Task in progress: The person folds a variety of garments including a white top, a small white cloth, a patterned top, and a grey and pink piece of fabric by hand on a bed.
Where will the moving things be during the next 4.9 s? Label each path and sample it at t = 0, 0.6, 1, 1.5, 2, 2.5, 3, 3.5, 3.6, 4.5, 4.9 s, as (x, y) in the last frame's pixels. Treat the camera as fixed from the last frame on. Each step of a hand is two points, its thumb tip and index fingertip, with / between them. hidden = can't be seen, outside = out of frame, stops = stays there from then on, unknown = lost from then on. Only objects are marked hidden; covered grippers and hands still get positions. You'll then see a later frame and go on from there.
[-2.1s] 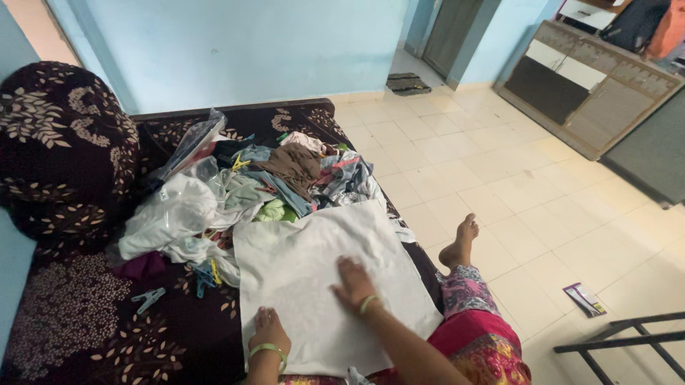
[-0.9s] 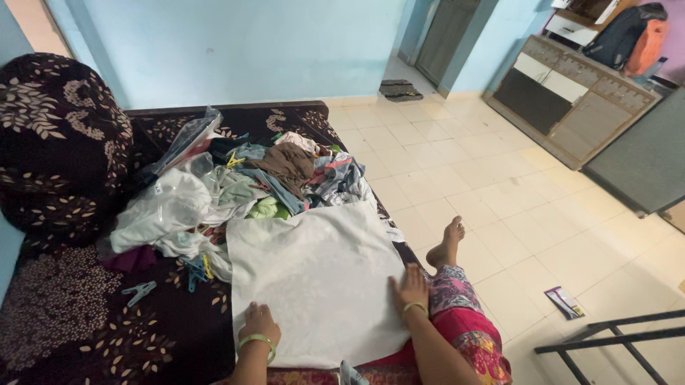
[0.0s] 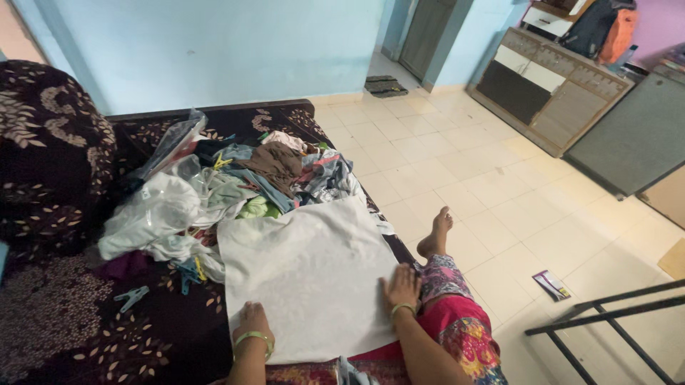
small white cloth: (308, 280) (308, 280) (308, 280) (308, 280) (311, 276) (321, 289) (341, 311) (345, 324) (339, 321) (324, 293) (321, 285)
left hand: (261, 331)/(257, 303) (264, 331)/(257, 302) (266, 339)/(254, 305) (273, 343)/(256, 307) (253, 297)/(214, 284) (239, 277)/(231, 287) (223, 291)/(217, 284) (226, 313)/(218, 299) (226, 310)/(220, 302) (237, 349)/(231, 342) (278, 325)/(267, 292)
right hand: (381, 279)/(399, 263) (293, 311)/(293, 279) (378, 265)/(400, 252) (316, 306)/(322, 274) (385, 257)/(402, 246) (398, 245)/(392, 245) (448, 257)/(439, 255) (451, 284)/(443, 268) (439, 280)/(433, 271) (415, 285)/(408, 275) (304, 318)/(297, 290)

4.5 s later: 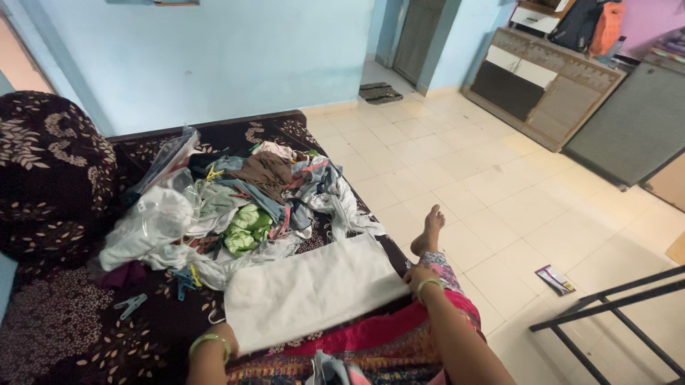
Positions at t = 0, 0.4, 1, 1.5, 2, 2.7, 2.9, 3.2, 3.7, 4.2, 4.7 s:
small white cloth: (314, 291) (311, 283) (311, 283) (311, 283) (310, 288) (297, 254) (294, 248) (303, 282) (308, 287) stops
left hand: (235, 351)/(229, 345) (274, 326)/(263, 295) (275, 339)/(262, 299) (271, 337)/(259, 297) (259, 299)/(245, 287) (214, 268)/(214, 269) (201, 285)/(199, 275) (227, 326)/(227, 322) (255, 343)/(256, 330) (251, 333)/(248, 330) (252, 348)/(251, 344)
right hand: (407, 281)/(400, 272) (298, 318)/(291, 291) (356, 268)/(368, 246) (294, 318)/(296, 285) (371, 248)/(397, 238) (380, 218)/(387, 211) (402, 235)/(415, 214) (395, 274)/(382, 268) (389, 298)/(381, 287) (390, 289)/(389, 286) (392, 299)/(388, 299)

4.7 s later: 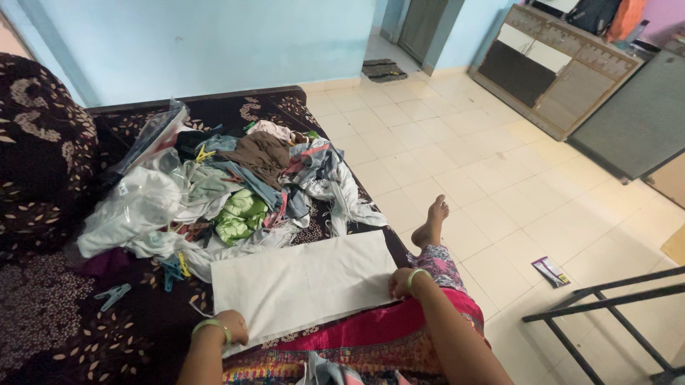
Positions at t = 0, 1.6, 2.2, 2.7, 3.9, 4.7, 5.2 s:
small white cloth: (304, 286) (302, 284) (302, 284) (305, 285) (312, 273) (312, 286) (312, 287)
left hand: (243, 343)/(243, 338) (276, 328)/(244, 280) (271, 321)/(243, 280) (238, 304)/(207, 299) (214, 278)/(215, 268) (259, 318)/(259, 303) (250, 310)/(252, 309)
right hand: (393, 297)/(388, 296) (385, 248)/(389, 245) (356, 258)/(375, 240) (381, 262)/(382, 247) (404, 239)/(401, 237) (383, 274)/(374, 263) (391, 268)/(387, 270)

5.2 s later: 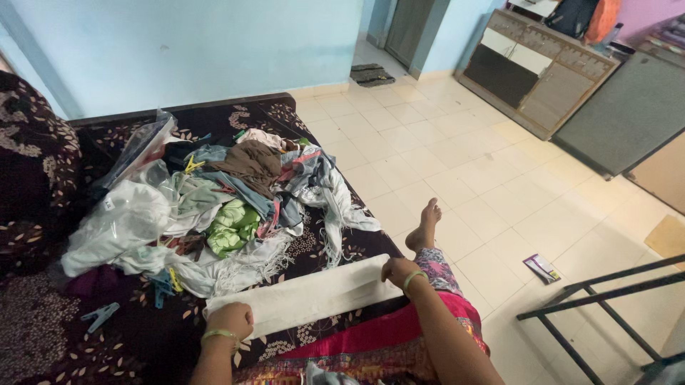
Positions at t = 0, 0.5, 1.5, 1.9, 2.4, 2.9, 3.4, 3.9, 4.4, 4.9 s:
small white cloth: (308, 298) (310, 296) (310, 297) (306, 301) (303, 301) (303, 301) (303, 301) (303, 301) (304, 301) (338, 294)
left hand: (246, 325)/(247, 324) (254, 337)/(250, 323) (240, 314)/(242, 312) (241, 329)/(240, 327) (260, 313)/(253, 304) (274, 328)/(241, 299) (284, 319)/(257, 291) (270, 319)/(244, 298) (217, 317)/(198, 318) (262, 320)/(259, 319)
right hand: (388, 275)/(384, 277) (383, 283)/(381, 279) (390, 261)/(386, 258) (390, 289)/(385, 287) (343, 285)/(330, 272) (334, 290)/(348, 266) (321, 294)/(329, 269) (340, 289)/(352, 266) (378, 276)/(393, 265) (412, 241)/(410, 240)

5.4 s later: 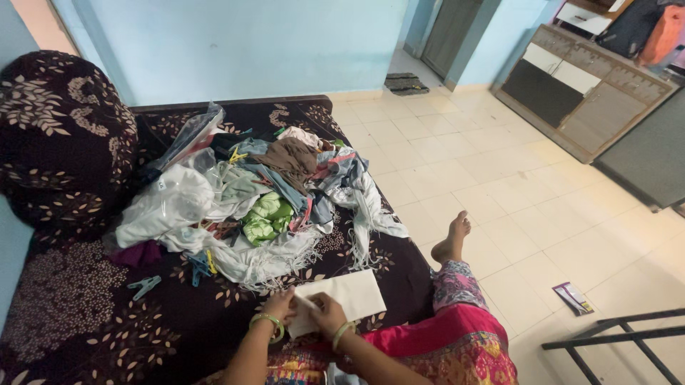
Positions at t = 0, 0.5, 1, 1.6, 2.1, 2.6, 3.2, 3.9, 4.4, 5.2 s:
left hand: (295, 282)/(295, 291) (301, 290)/(300, 294) (294, 297)/(292, 282) (314, 324)/(293, 290) (316, 321)/(307, 286) (299, 300)/(290, 276) (293, 296)/(297, 300) (326, 319)/(310, 288) (335, 303)/(312, 271) (293, 277)/(279, 272)
right hand: (311, 309)/(308, 299) (306, 310)/(305, 300) (313, 303)/(311, 289) (348, 291)/(359, 269) (316, 315)/(317, 289) (369, 283)/(378, 263) (375, 291)/(371, 289) (330, 296)/(338, 273) (330, 301)/(332, 275) (367, 281)/(373, 273)

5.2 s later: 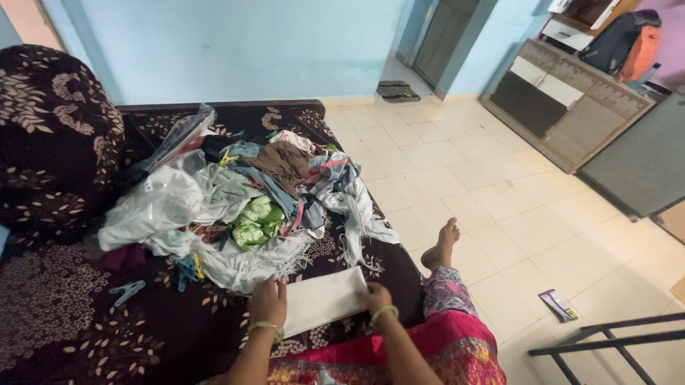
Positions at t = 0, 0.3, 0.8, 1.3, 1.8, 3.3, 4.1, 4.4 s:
small white cloth: (324, 299) (322, 298) (310, 298) (307, 298) (320, 304) stops
left hand: (284, 282)/(269, 277) (288, 279)/(295, 287) (300, 297)/(293, 297) (297, 304)/(287, 297) (300, 302)/(285, 292) (310, 323)/(309, 294) (318, 323)/(285, 285) (336, 330)/(324, 293)
right hand: (359, 287)/(365, 279) (348, 278)/(353, 269) (303, 312)/(303, 300) (296, 304)/(298, 282) (311, 319)/(335, 291) (301, 317)/(307, 288) (334, 318)/(348, 289) (336, 322)/(340, 294)

